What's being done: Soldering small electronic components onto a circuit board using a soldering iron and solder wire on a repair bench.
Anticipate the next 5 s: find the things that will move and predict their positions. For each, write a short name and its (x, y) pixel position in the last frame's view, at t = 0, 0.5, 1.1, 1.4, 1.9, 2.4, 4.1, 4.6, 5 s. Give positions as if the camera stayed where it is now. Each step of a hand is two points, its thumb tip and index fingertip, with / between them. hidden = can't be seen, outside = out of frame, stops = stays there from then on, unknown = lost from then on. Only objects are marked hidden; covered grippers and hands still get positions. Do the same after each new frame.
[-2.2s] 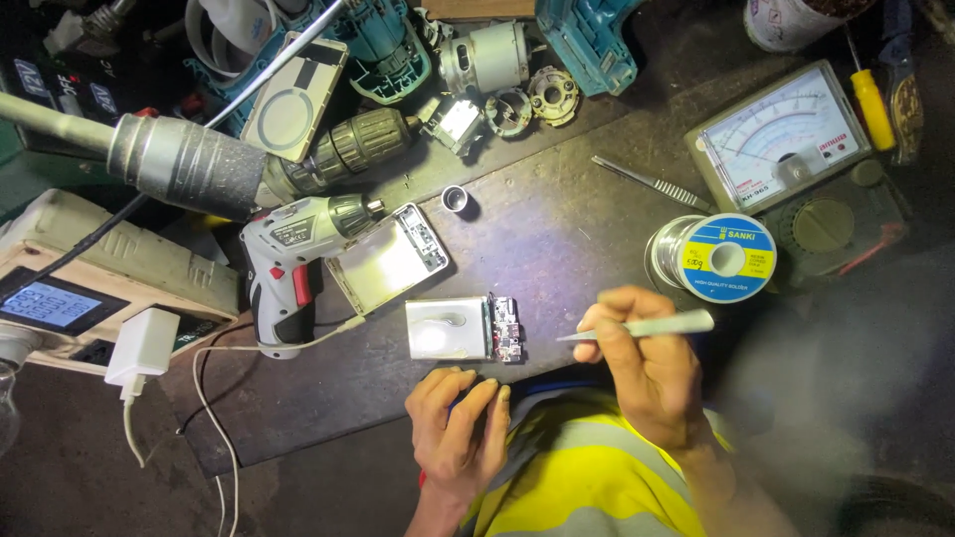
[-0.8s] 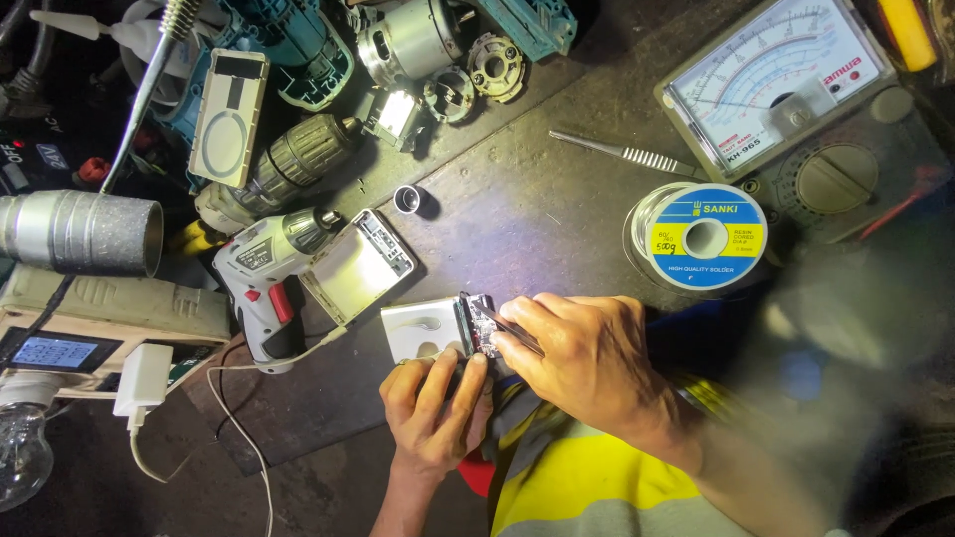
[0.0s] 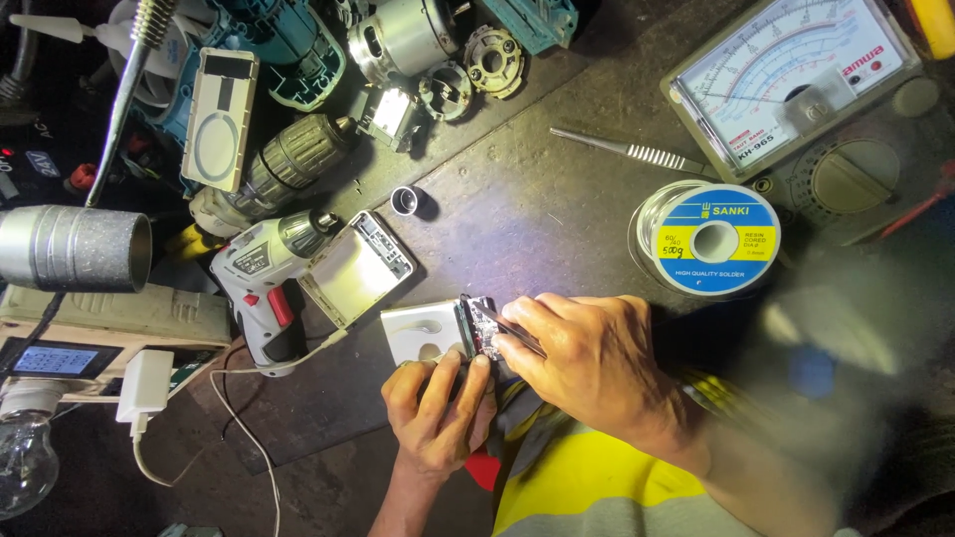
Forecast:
flat silver pointed tweezers: (512, 328) (516, 329) (526, 319) (535, 284) (517, 215) (542, 261) stops
strand of solder wire: hidden hidden hidden hidden hidden hidden (649, 414) (582, 385) (576, 394)
soldering iron with yellowish handle: hidden hidden hidden hidden hidden hidden hidden (677, 433) (565, 458)
left hand: (486, 382)/(481, 364) (485, 379)/(480, 365) (483, 390)/(472, 375) (476, 400)/(460, 386) (476, 426)/(466, 421) (631, 450)/(623, 438) (634, 524)/(652, 521) (518, 507)/(529, 523) (517, 508)/(520, 527)
right hand: (499, 332)/(513, 320) (499, 334)/(518, 324) (499, 341)/(528, 326) (521, 306)/(523, 285) (525, 266)/(533, 218) (747, 438)/(764, 430) outside (625, 460)/(633, 450) (528, 486)/(553, 461)

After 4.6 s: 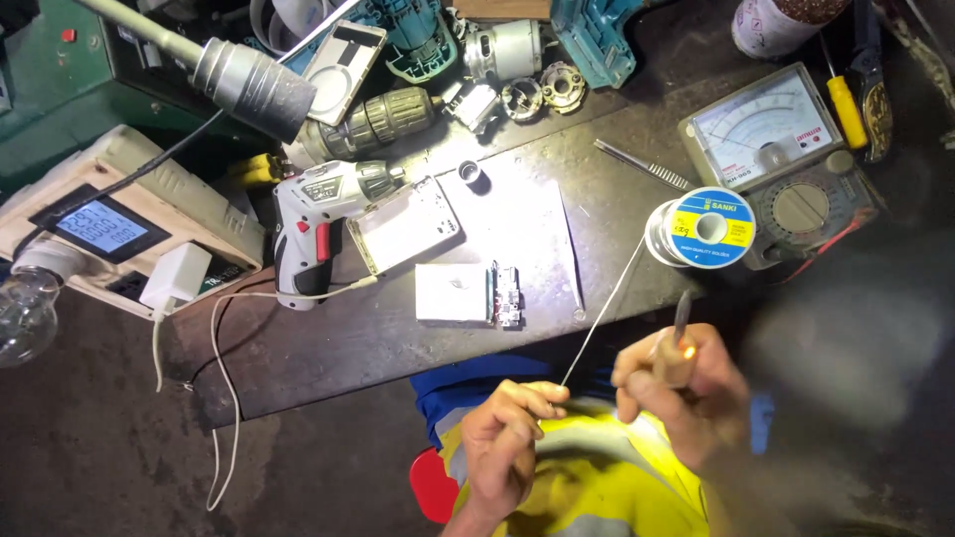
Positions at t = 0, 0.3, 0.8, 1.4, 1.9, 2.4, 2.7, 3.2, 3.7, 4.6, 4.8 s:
flat silver pointed tweezers: (569, 249) (569, 249) (569, 249) (569, 249) (569, 249) (569, 249) (569, 249) (569, 249) (569, 249) (569, 249) (575, 214)
silver battery with circuit board: (469, 295) (469, 295) (469, 295) (469, 295) (469, 295) (469, 295) (477, 286) (492, 271) (504, 255) stops
solder spool with blue and yellow label: (704, 228) (704, 228) (678, 263) stops
strand of solder wire: (597, 324) (598, 321) (524, 359) (566, 335) (581, 315) (528, 327) (541, 329) (549, 302) (554, 276) (559, 254) (559, 243)
soldering iron with yellowish handle: (675, 355) (578, 379) (608, 305) (580, 364) (558, 367) (572, 324) (563, 317) (593, 325) (642, 400) (604, 286) (584, 256)
left hand: (526, 428)/(533, 444) (532, 416)/(529, 440) (453, 383)/(465, 403) (508, 399)/(504, 421) (519, 416)/(512, 406) (456, 344)/(455, 338) (471, 349)/(474, 337) (492, 296)/(495, 293) (498, 257)/(499, 252) (453, 333)/(464, 299) (458, 293)/(466, 258)
right hand: (630, 380)/(636, 373) (541, 404)/(566, 383) (578, 322)/(584, 303) (536, 385)/(534, 380) (521, 403)/(516, 407) (545, 350)/(529, 348) (547, 343)/(524, 314) (585, 365)/(584, 314) (586, 391)/(574, 383) (567, 336)/(584, 299) (555, 301)/(566, 252)

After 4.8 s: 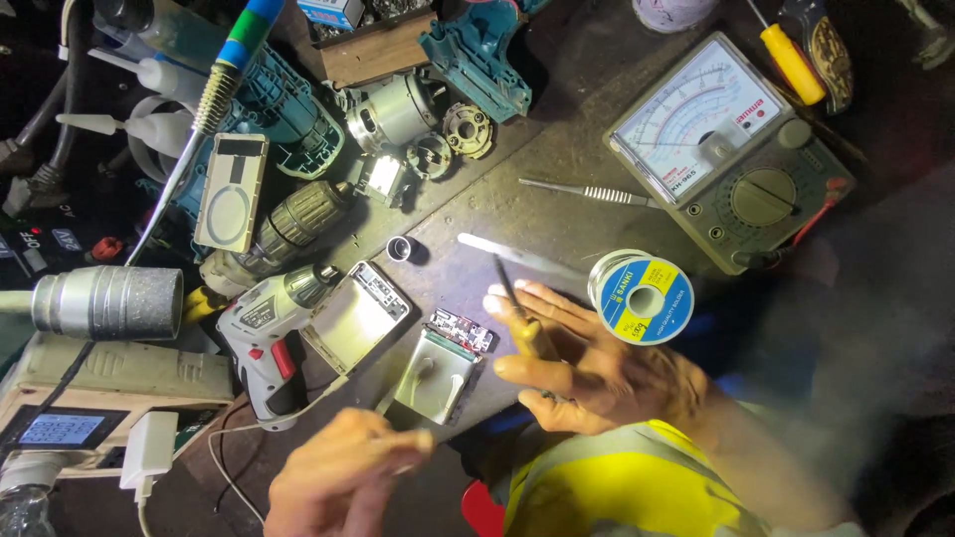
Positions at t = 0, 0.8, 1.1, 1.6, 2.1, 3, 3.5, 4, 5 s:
flat silver pointed tweezers: (525, 260) (531, 225) stops
silver battery with circuit board: (445, 367) (446, 353) (454, 346) (474, 333) (479, 331) (463, 317) (465, 308) stops
strand of solder wire: (495, 344) (498, 275) (483, 268) (487, 252) (481, 241) (471, 260) stops
soldering iron with yellowish handle: (531, 337) (609, 410) (606, 416) (635, 392) (619, 386) (587, 347) (582, 338) (573, 337) (569, 340)
left hand: (382, 473)/(379, 434) (438, 380)/(436, 370) (452, 375)/(447, 369) (463, 355)/(469, 348) (456, 342)/(463, 346) (471, 339)/(466, 338) (473, 329)/(467, 330) (471, 328)/(467, 326) (469, 326)/(467, 319)
right hand: (519, 385)/(503, 356) (624, 436)/(579, 430) (590, 457)/(567, 398) (633, 413)/(625, 382) (605, 394)/(601, 374) (579, 350)/(568, 331) (575, 350)/(566, 321) (562, 342)/(559, 318) (558, 346)/(556, 320)

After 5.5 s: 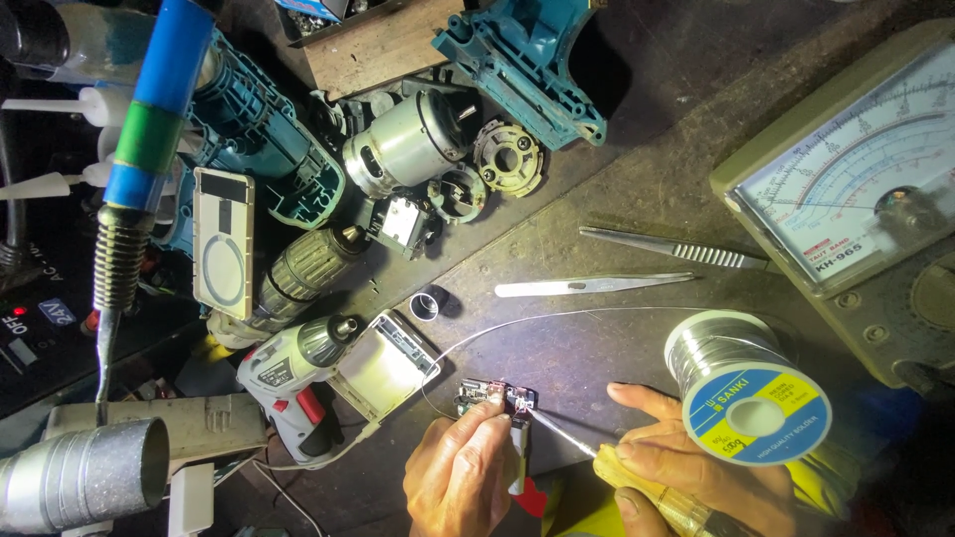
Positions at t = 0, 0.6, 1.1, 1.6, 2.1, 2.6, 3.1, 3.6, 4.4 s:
soldering iron with yellowish handle: (636, 479) (634, 480) (634, 480) (635, 479) (636, 480) (636, 480) (637, 482) (664, 485) (653, 472)
left hand: (507, 429)/(505, 418) (509, 430)/(506, 418) (506, 432)/(507, 420) (507, 429)/(508, 419) (509, 430)/(508, 420) (513, 429)/(511, 418) (509, 430)/(508, 419) (512, 448)/(510, 424) (522, 418)/(518, 412)
right hand: (617, 480)/(620, 451) (612, 477)/(619, 451) (615, 478)/(618, 454) (614, 479)/(618, 455) (616, 479)/(619, 454) (616, 479)/(619, 455) (620, 484)/(621, 457) (642, 506)/(653, 462) (630, 471)/(635, 446)

